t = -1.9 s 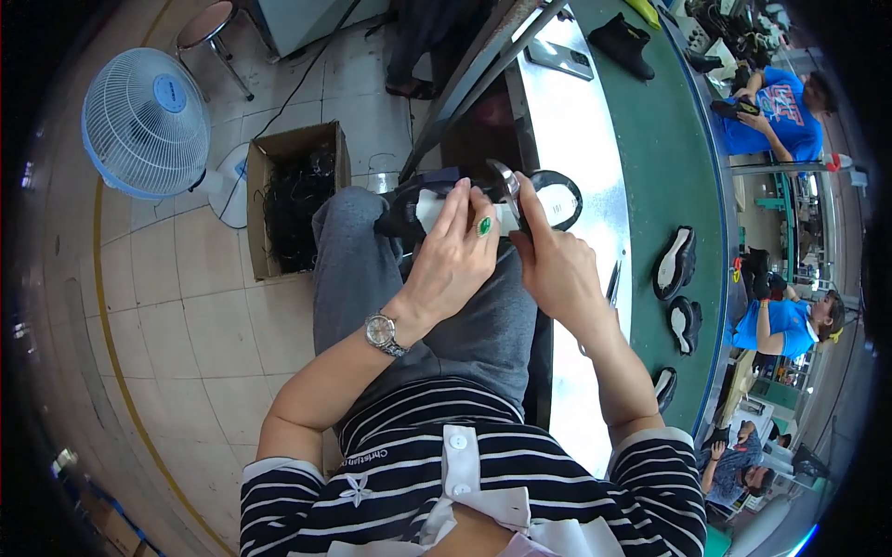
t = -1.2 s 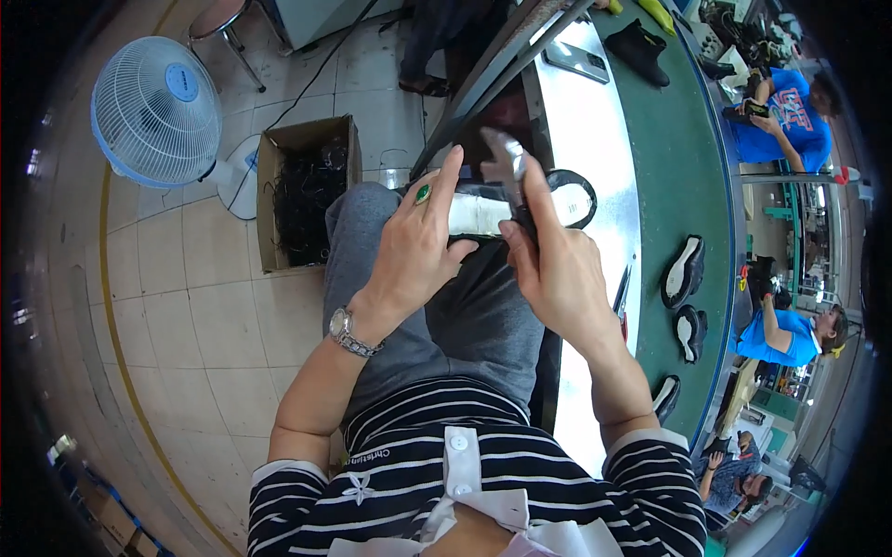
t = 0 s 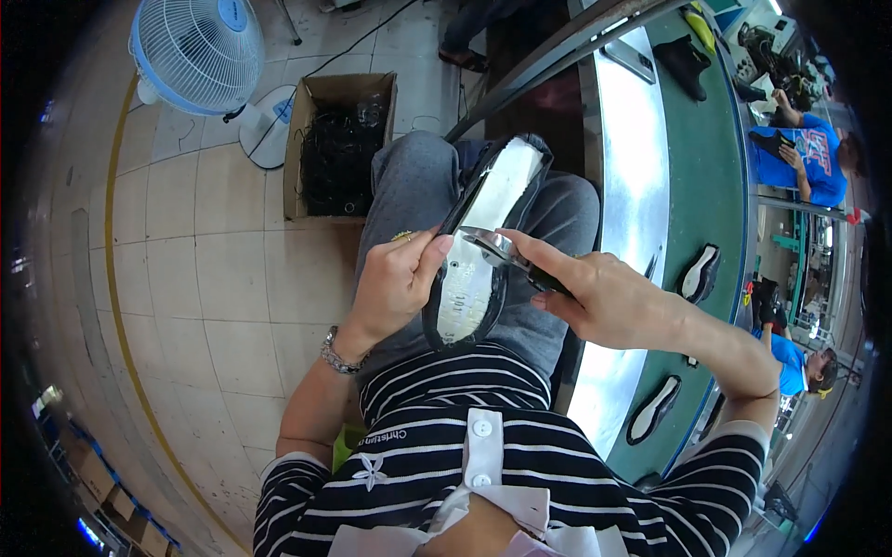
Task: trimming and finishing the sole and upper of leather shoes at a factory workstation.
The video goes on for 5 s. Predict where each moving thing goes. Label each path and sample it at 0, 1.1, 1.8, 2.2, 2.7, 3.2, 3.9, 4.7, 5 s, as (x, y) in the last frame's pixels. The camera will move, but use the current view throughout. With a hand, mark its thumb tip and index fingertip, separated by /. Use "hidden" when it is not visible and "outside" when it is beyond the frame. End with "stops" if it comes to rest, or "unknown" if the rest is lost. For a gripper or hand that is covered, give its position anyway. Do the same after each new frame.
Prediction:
green-handled lasting pliers: (513, 258) (527, 172) (511, 212) (504, 238) (527, 280) (504, 253) (486, 295) (483, 322) (496, 256)
left hand: (447, 242)/(438, 235) (500, 222)/(485, 181) (496, 245)/(469, 190) (498, 276)/(473, 199) (464, 247)/(476, 214) (487, 276)/(463, 204) (481, 326)/(461, 226) (483, 344)/(485, 317) (492, 345)/(495, 300)
right hand: (542, 301)/(511, 230) (555, 211)/(524, 151) (543, 241)/(505, 186) (527, 269)/(499, 205) (559, 287)/(489, 283) (511, 281)/(478, 213) (527, 312)/(471, 268) (511, 350)/(469, 310) (519, 285)/(491, 228)

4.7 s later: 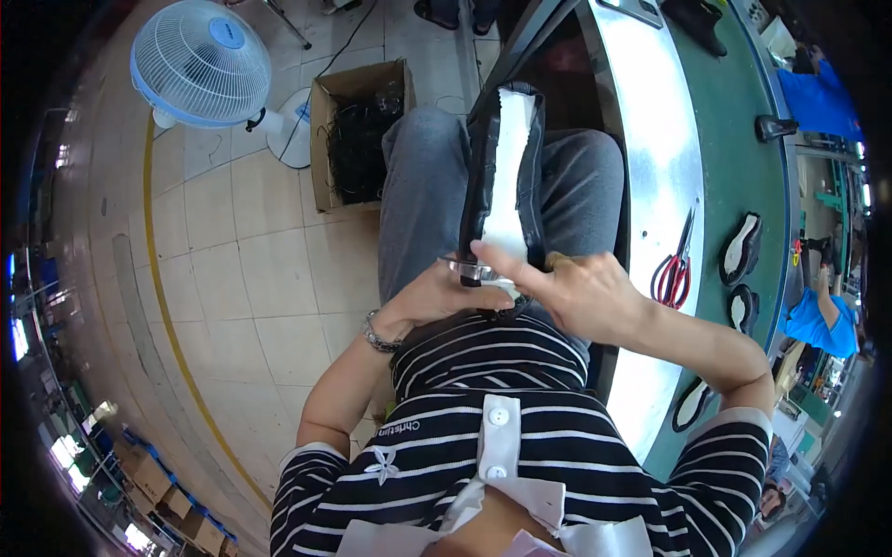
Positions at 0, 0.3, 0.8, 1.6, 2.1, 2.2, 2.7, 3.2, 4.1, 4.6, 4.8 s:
black leather ankle boot with white insole: (503, 198) (504, 199) (520, 196) (652, 162) (729, 215) (737, 211) (734, 189) (728, 184) (740, 209) stops
black leather ankle boot with white insole: (694, 22) (694, 22) (694, 22) (694, 22) (694, 22) (694, 22) (694, 22) (694, 22) (712, 49) (692, 39) (700, 41)
green-handled lasting pliers: (495, 276) (500, 205) (659, 214) (668, 222) stops
left hand: (505, 303)/(509, 277) (514, 303)/(519, 258) (541, 232)/(501, 150) (612, 249)/(643, 190) (714, 207)/(689, 135) (699, 192)/(674, 123) (641, 159)/(637, 118) (629, 138)/(626, 109) (619, 190)/(631, 155) (585, 181)/(612, 158) (583, 179)/(612, 155)
right hand: (532, 306)/(477, 264) (533, 236)/(491, 177) (646, 236)/(671, 200) (643, 269)/(682, 222) (710, 246)/(705, 236) (724, 232)/(714, 232) (705, 195)/(710, 210) (714, 190)/(699, 203) (695, 21)/(703, 14) (660, 3)/(671, 9) (687, 15)/(690, 21)

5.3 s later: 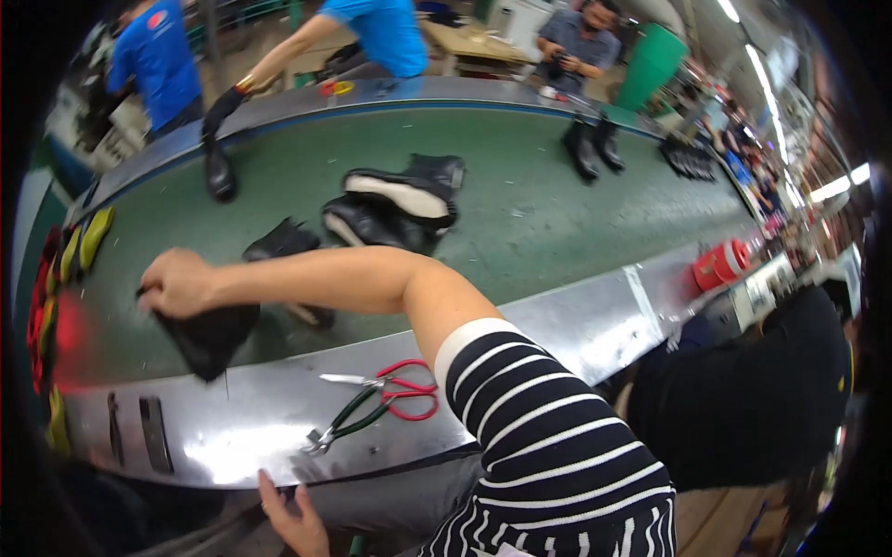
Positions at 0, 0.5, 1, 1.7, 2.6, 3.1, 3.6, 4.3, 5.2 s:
black leather ankle boot with white insole: (206, 331) (343, 431) (316, 413) (285, 503) outside outside outside outside outside
green-handled lasting pliers: (346, 422) (346, 422) (346, 422) (346, 422) (335, 410) (330, 404) outside outside outside
left hand: (299, 491)/(265, 475) (336, 449)/(291, 417) (362, 452)/(319, 418) (332, 502)/(284, 481) outside outside outside outside outside
right hand: (145, 308)/(151, 295) (281, 350)/(297, 359) (376, 476)/(332, 380) (391, 521)/(300, 500) (378, 541)/(321, 520) (346, 410)/(328, 395) outside outside outside

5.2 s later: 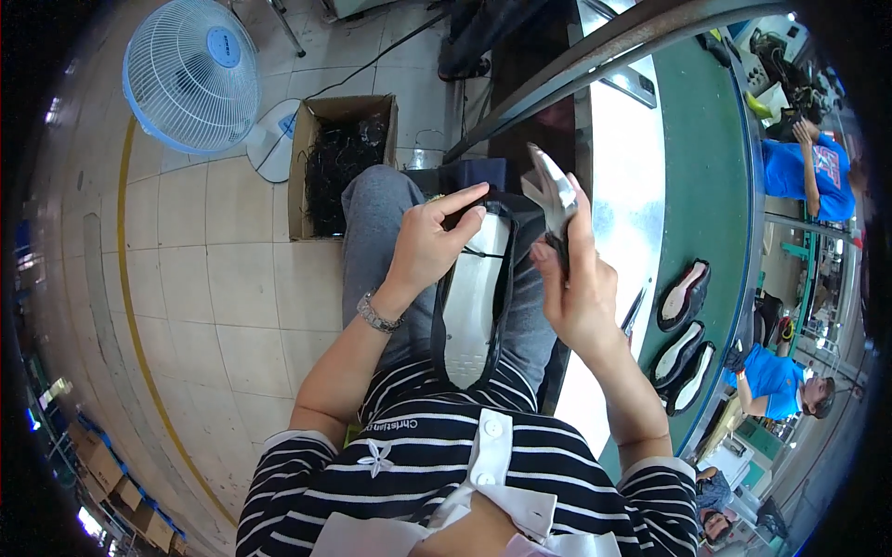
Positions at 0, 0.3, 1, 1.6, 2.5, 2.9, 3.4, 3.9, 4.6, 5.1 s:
black leather ankle boot with white insole: (472, 292) (469, 295) (471, 299) (475, 305) (475, 305) (475, 305) (522, 277) (547, 202) (551, 232) (532, 214)
green-handled lasting pliers: (556, 216) (527, 200) (602, 267) (607, 284) (607, 284) (607, 284) (619, 264) (643, 302) (625, 282) (632, 254)
red-handled scissors: (631, 315) (631, 315) (631, 315) (594, 370) (609, 345) (625, 324) (623, 337) stops
left hand: (479, 213)/(482, 187) (474, 213)/(477, 185) (474, 197)/(483, 183) (443, 234)/(446, 193) (425, 248)/(433, 233) (323, 179)/(311, 157) (550, 284)/(563, 249) (570, 161)/(552, 152) (543, 259)/(568, 208) (546, 246)/(566, 201)
right hand: (529, 248)/(546, 182) (524, 249)/(532, 178) (599, 283)/(622, 268) (583, 381)/(573, 348) (601, 336)/(603, 327) (614, 312)/(628, 307) (604, 254)/(614, 245) (616, 280)/(623, 241) (582, 278)/(595, 239) (605, 253)/(609, 214)

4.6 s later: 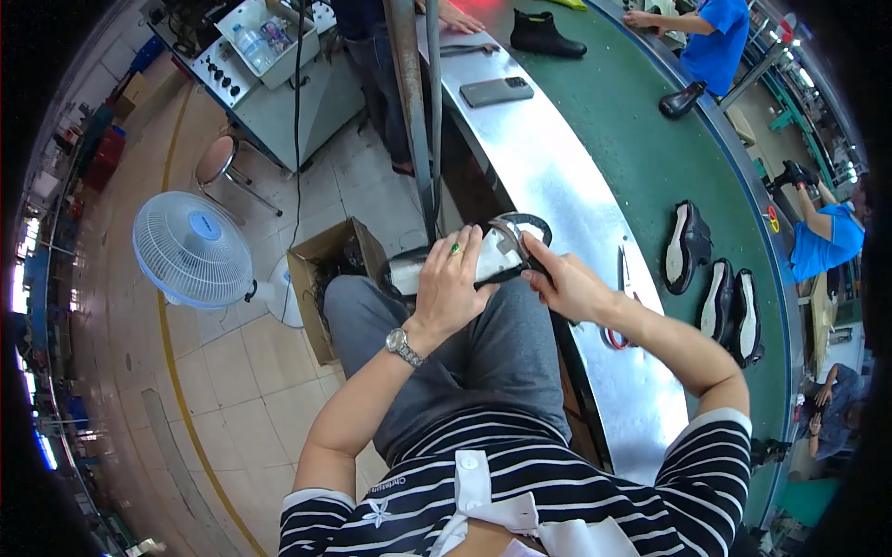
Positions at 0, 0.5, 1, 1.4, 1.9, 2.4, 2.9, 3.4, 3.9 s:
black leather ankle boot with white insole: (471, 256) (452, 252) (459, 247) (450, 249) (452, 249) (459, 246) (449, 237) (436, 242) (429, 258)
green-handled lasting pliers: (527, 253) (507, 225) (501, 211) (482, 199) (471, 219) (452, 204) (426, 225) (404, 212) (410, 223)
left hand: (489, 283)/(475, 228) (489, 271)/(475, 224) (492, 269)/(475, 221) (489, 267)/(471, 221) (492, 263)/(473, 229) (450, 264)/(444, 226) (451, 262)/(445, 237) (428, 281)/(410, 234) (418, 286)/(399, 228)
right hand: (528, 279)/(522, 239) (534, 245)/(521, 211) (526, 239)/(517, 198) (514, 227)/(505, 179) (518, 245)/(496, 196) (504, 239)/(484, 179) (484, 246)/(464, 193) (456, 253)/(441, 199) (472, 245)/(456, 201)

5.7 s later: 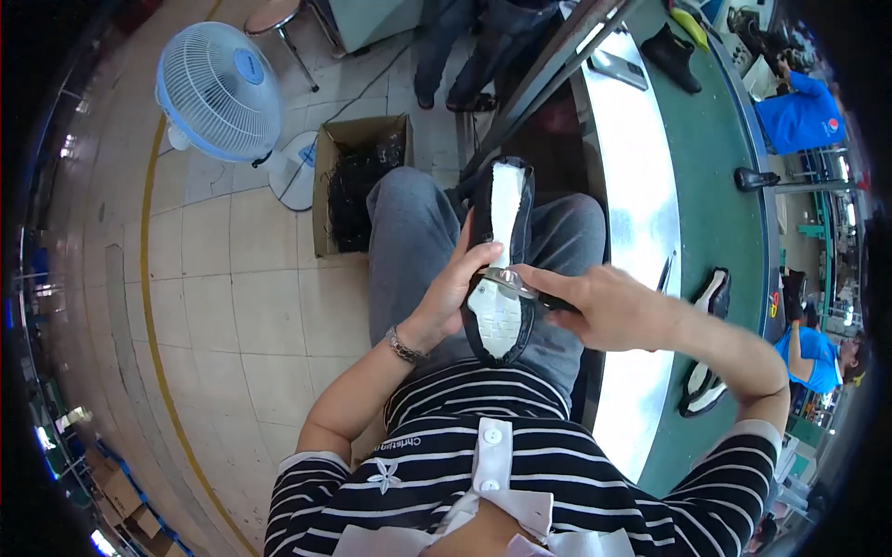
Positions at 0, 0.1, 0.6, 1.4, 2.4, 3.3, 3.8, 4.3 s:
green-handled lasting pliers: (527, 290) (479, 246) (495, 199) (495, 245) (483, 297) (514, 285) (509, 328) (478, 366)
left hand: (491, 243)/(480, 209) (483, 247)/(475, 212) (488, 248)/(476, 206) (492, 288)/(477, 222) (476, 293)/(472, 255) (443, 294)/(485, 271) (460, 288)/(467, 252) (501, 354)/(462, 263)
right hand: (553, 317)/(513, 269) (540, 274)/(479, 213) (530, 233)/(498, 180) (521, 284)/(492, 228) (532, 329)/(480, 285) (565, 303)/(512, 269) (567, 344)/(501, 309) (518, 369)/(456, 353)

